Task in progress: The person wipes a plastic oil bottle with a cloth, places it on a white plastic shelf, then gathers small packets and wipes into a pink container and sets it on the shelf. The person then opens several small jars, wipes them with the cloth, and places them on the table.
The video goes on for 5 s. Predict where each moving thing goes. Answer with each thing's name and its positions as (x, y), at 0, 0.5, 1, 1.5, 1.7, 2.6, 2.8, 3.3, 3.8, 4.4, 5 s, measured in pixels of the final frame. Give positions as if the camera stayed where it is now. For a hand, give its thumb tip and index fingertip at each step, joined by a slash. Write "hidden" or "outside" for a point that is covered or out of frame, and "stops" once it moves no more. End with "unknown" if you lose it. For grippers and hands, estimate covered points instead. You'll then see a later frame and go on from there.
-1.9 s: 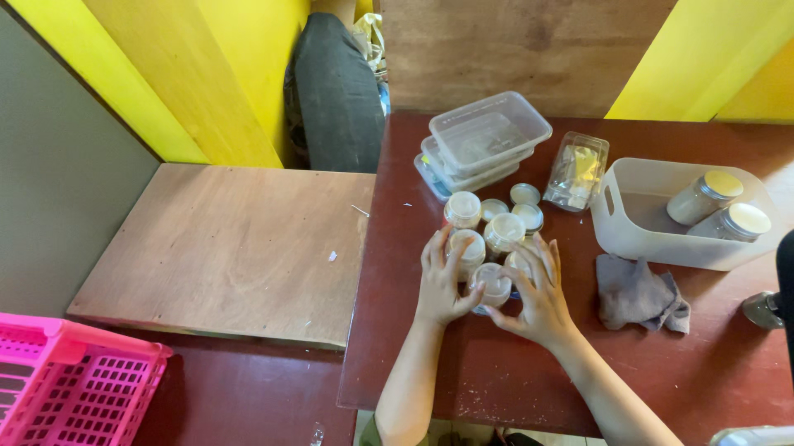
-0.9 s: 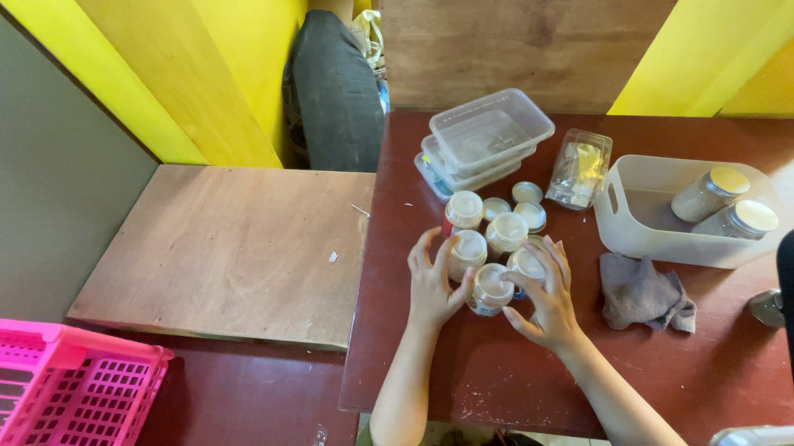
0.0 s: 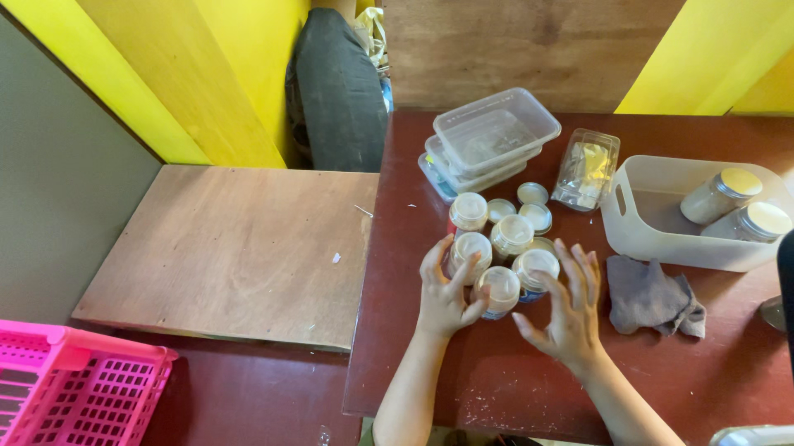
small glass jar with white and orange label: (498, 292) (498, 292) (498, 292) (498, 292) (498, 292) (498, 292) (497, 292) (499, 290) (508, 310) (592, 329) (595, 255)
gray cloth: (651, 297) (651, 297) (651, 297) (651, 297) (651, 297) (651, 297) (651, 297) (653, 286) (652, 292) (652, 300) (629, 267)
left hand: (488, 285)/(476, 251) (510, 310)/(495, 276) (507, 310)/(490, 269) (505, 311)/(490, 271) (510, 314)/(498, 282) (507, 314)/(493, 272) (509, 314)/(493, 281) (503, 298)/(484, 277) (529, 317)/(499, 277) (617, 347)/(598, 302) (585, 232)/(585, 227)
right hand: (514, 309)/(536, 268) (560, 282)/(574, 261) (508, 312)/(516, 276) (503, 311)/(529, 262) (501, 310)/(537, 262) (510, 309)/(517, 277) (523, 294)/(542, 263) (606, 297)/(626, 273) (607, 302)/(625, 276) (657, 305)/(645, 292) (621, 305)/(615, 289)

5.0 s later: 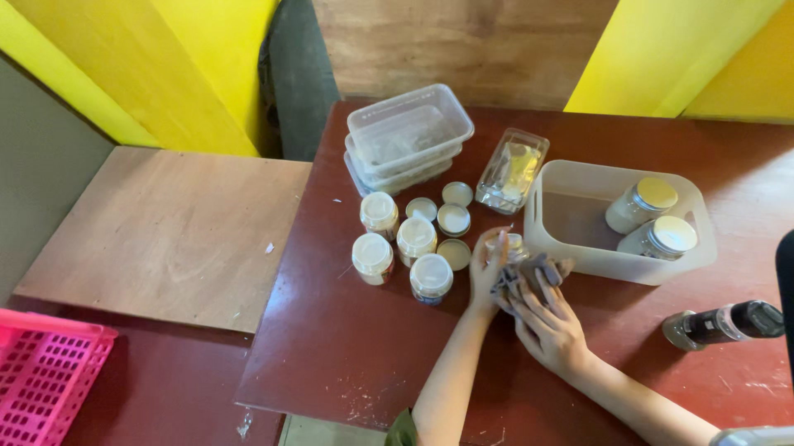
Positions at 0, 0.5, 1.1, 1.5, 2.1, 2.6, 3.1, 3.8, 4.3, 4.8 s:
small glass jar with white and orange label: (512, 260) (507, 263) (502, 263) (512, 276) (511, 273) (520, 275) (510, 261) (521, 262) (515, 282) (518, 265)
gray cloth: (531, 278) (519, 286) (509, 286) (540, 276) (532, 271) (547, 279) (540, 275) (544, 277) (541, 270) (534, 288)
left hand: (501, 237)/(507, 230) (492, 237)/(510, 232) (485, 236)/(506, 244) (508, 248)/(517, 245) (489, 234)/(517, 238) (507, 257)/(519, 229) (526, 262)/(514, 230) (524, 260)/(528, 243) (510, 261)/(525, 250) (503, 245)/(516, 243)
right hand: (523, 314)/(516, 298) (516, 325)/(503, 309) (510, 321)/(496, 300) (545, 285)/(536, 267) (516, 309)/(533, 269) (522, 311)/(550, 261) (538, 299)/(535, 280) (538, 302)/(530, 283) (519, 315)/(542, 264) (537, 307)/(527, 291)

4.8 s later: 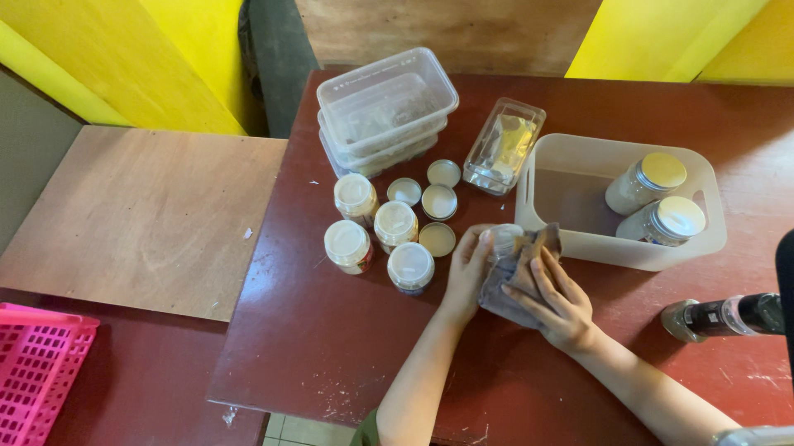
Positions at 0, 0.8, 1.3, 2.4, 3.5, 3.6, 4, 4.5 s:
small glass jar with white and orange label: (504, 253) (503, 262) (500, 267) (503, 265) (505, 264) (507, 265) (523, 262) (526, 246)
gray cloth: (519, 278) (529, 267) (527, 258) (532, 262) (542, 262) (537, 261) (549, 252) (554, 268)
left hand: (489, 232)/(503, 228) (488, 232)/(503, 216) (491, 237)/(499, 230) (497, 237)/(498, 229) (478, 235)/(502, 237) (491, 229)/(498, 235) (522, 270)/(517, 233) (540, 275)/(516, 216)
right hand: (525, 295)/(512, 281) (521, 286)/(536, 251) (519, 293)/(537, 246) (519, 296)/(534, 246) (546, 275)/(553, 250) (536, 285)/(546, 251) (521, 304)/(529, 262) (541, 271)/(542, 273)

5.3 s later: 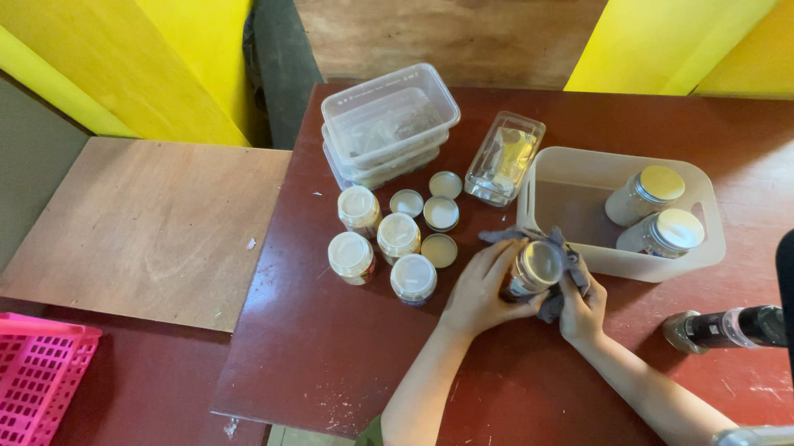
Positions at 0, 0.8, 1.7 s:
small glass jar with white and orange label: (533, 270) (520, 283) (524, 278)
gray cloth: (567, 269) (538, 273) (554, 300)
left hand: (542, 299)/(521, 242) (538, 315)/(523, 250) (539, 313)/(525, 251)
right hand: (565, 274)/(561, 254) (540, 289)/(537, 267) (561, 307)/(543, 254)

